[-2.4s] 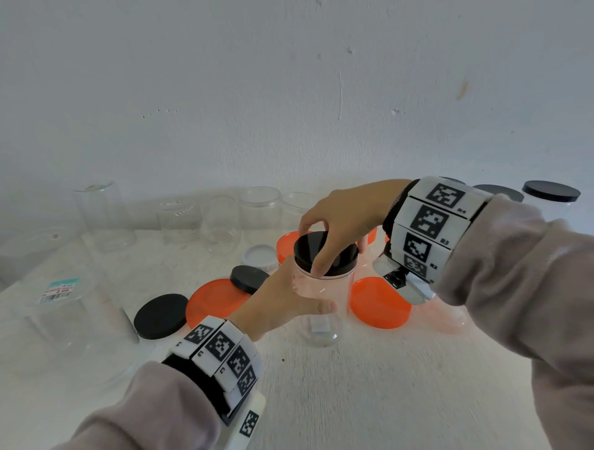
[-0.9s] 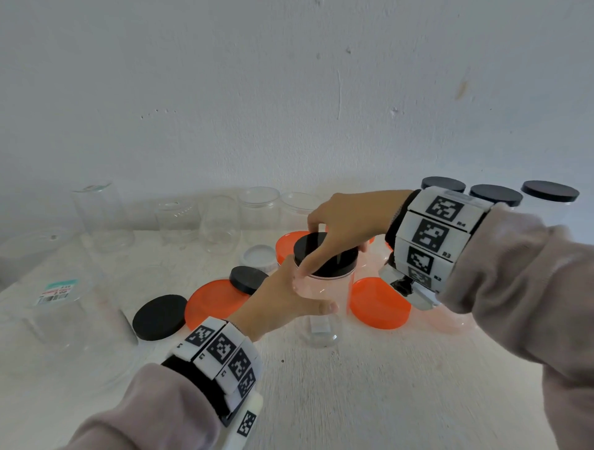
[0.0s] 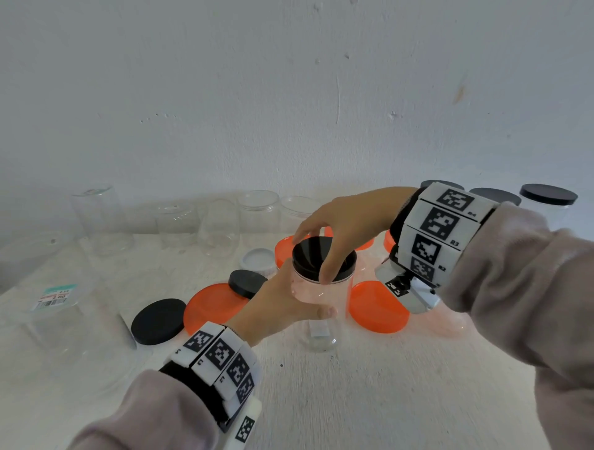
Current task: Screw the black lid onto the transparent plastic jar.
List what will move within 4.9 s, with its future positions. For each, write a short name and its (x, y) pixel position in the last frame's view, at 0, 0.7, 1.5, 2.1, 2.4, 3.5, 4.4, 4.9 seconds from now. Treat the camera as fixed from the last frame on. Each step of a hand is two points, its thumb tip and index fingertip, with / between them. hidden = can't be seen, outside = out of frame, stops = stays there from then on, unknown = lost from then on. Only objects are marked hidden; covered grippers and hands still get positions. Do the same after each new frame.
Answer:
right hand: (312, 279)/(289, 243) (299, 279)/(308, 249) (311, 283)/(295, 245) (318, 286)/(284, 255) (296, 275)/(301, 247) (311, 287)/(287, 245) (307, 280)/(286, 252) (304, 277)/(290, 248)

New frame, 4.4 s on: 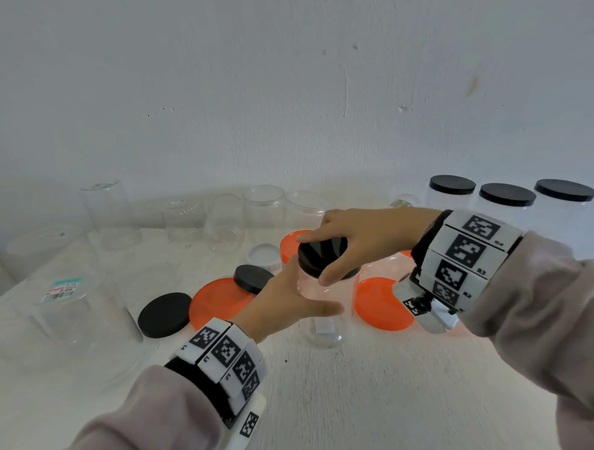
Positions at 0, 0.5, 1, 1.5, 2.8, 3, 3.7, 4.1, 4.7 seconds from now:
tall clear plastic jar: (327, 305) (328, 306) (324, 307) (361, 313) (555, 257) (549, 257) (530, 247) stops
black screw lid: (328, 257) (328, 258) (325, 256) (386, 271) (570, 218) (563, 216) (544, 216) stops
tall clear plastic jar: (71, 318) (71, 318) (71, 318) (71, 318) (164, 273) (171, 269) (193, 242) (146, 234) (119, 246)
left hand: (348, 307)/(322, 247) (347, 309)/(326, 248) (344, 306)/(325, 246) (190, 259)/(177, 228) unknown
right hand: (312, 276)/(291, 248) (309, 274)/(296, 244) (310, 273)/(297, 236) (375, 296)/(357, 237) (536, 229)/(551, 228) (536, 225)/(546, 224) (343, 249)/(343, 215) (229, 281)/(247, 274) (223, 278)/(248, 267)

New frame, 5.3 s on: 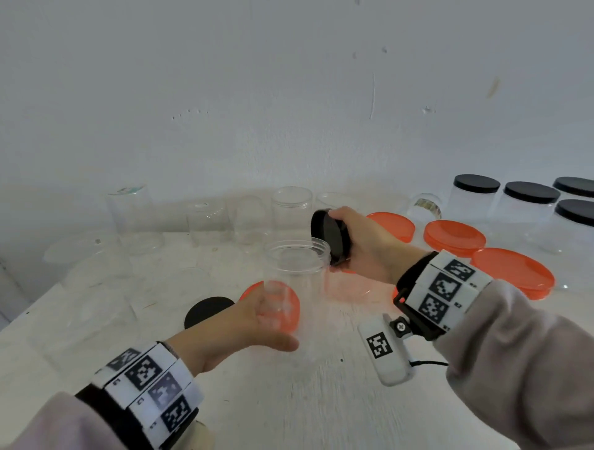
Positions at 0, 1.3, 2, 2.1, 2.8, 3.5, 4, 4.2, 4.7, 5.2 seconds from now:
tall clear plastic jar: (296, 295) (338, 320) stops
black screw lid: (329, 237) (338, 263) stops
left hand: (298, 348)/(294, 291) (351, 320)/(332, 255) (348, 317)/(329, 258) (348, 318)/(329, 258) (351, 316)/(328, 256) stops
right hand: (325, 217)/(318, 229) (338, 287)/(300, 245) (310, 290)/(326, 255) (320, 295)/(313, 252) (342, 300)/(299, 256) (323, 298)/(309, 257) (325, 295)/(309, 254) (321, 293)/(314, 254) (310, 285)/(323, 256) (312, 286)/(320, 256)

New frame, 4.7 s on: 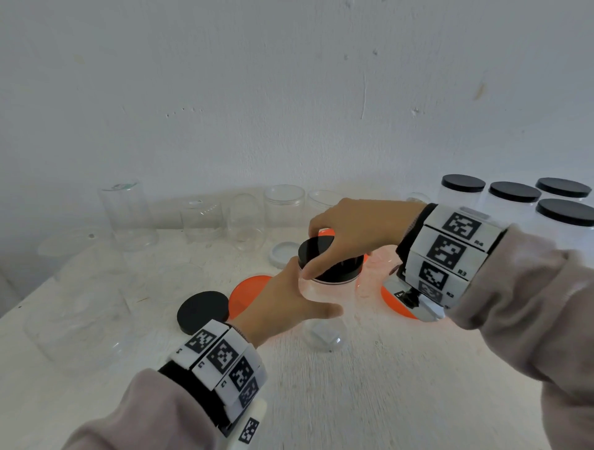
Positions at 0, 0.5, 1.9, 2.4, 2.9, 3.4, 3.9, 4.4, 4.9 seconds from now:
right hand: (299, 276)/(312, 250) (301, 277)/(309, 249) (311, 283)/(312, 252) (307, 281)/(306, 247) (312, 286)/(302, 251) (311, 284)/(300, 248) (309, 283)/(299, 246) (306, 284)/(298, 247) (303, 279)/(302, 246)

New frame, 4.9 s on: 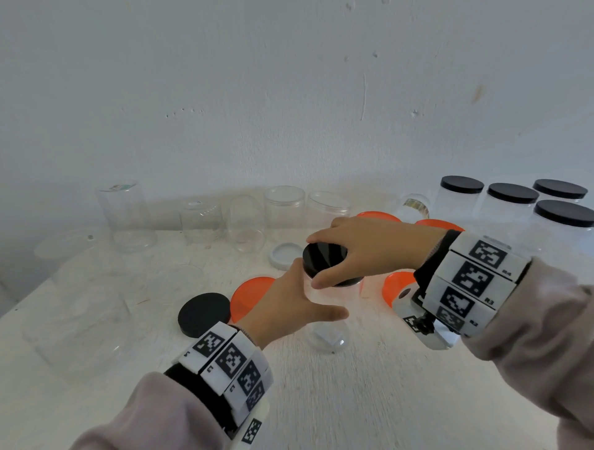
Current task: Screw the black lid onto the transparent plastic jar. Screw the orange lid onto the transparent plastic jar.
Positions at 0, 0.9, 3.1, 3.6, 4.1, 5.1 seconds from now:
wide clear plastic jar: (79, 330) (79, 330) (79, 330) (87, 308) (96, 284) (182, 273)
orange screw lid: (251, 296) (251, 296) (251, 296) (251, 296) (251, 296) (259, 310)
left hand: (348, 309)/(324, 254) (349, 310)/(323, 257) (120, 307)/(81, 299) unknown

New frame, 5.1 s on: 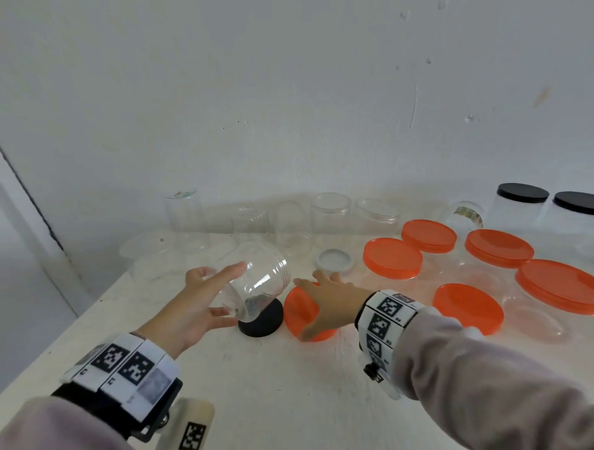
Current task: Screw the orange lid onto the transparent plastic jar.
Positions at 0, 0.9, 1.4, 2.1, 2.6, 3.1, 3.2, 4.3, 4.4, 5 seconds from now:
wide clear plastic jar: (252, 278) (293, 301) (320, 306) (313, 336) (314, 342) stops
orange screw lid: (308, 314) (365, 272) (371, 275) (333, 295) (331, 307) (331, 311) stops
left hand: (251, 267)/(225, 269) (295, 317)/(270, 286) (320, 336)/(303, 280) (308, 358)/(309, 295) (314, 356)/(309, 289) stops
right hand: (300, 339)/(295, 279) (340, 284)/(349, 242) (341, 295)/(348, 244) (310, 323)/(300, 261) (314, 337)/(291, 276) (304, 347)/(294, 282) (305, 346)/(294, 282) (289, 333)/(316, 282) (300, 344)/(302, 277) (296, 337)/(293, 279)

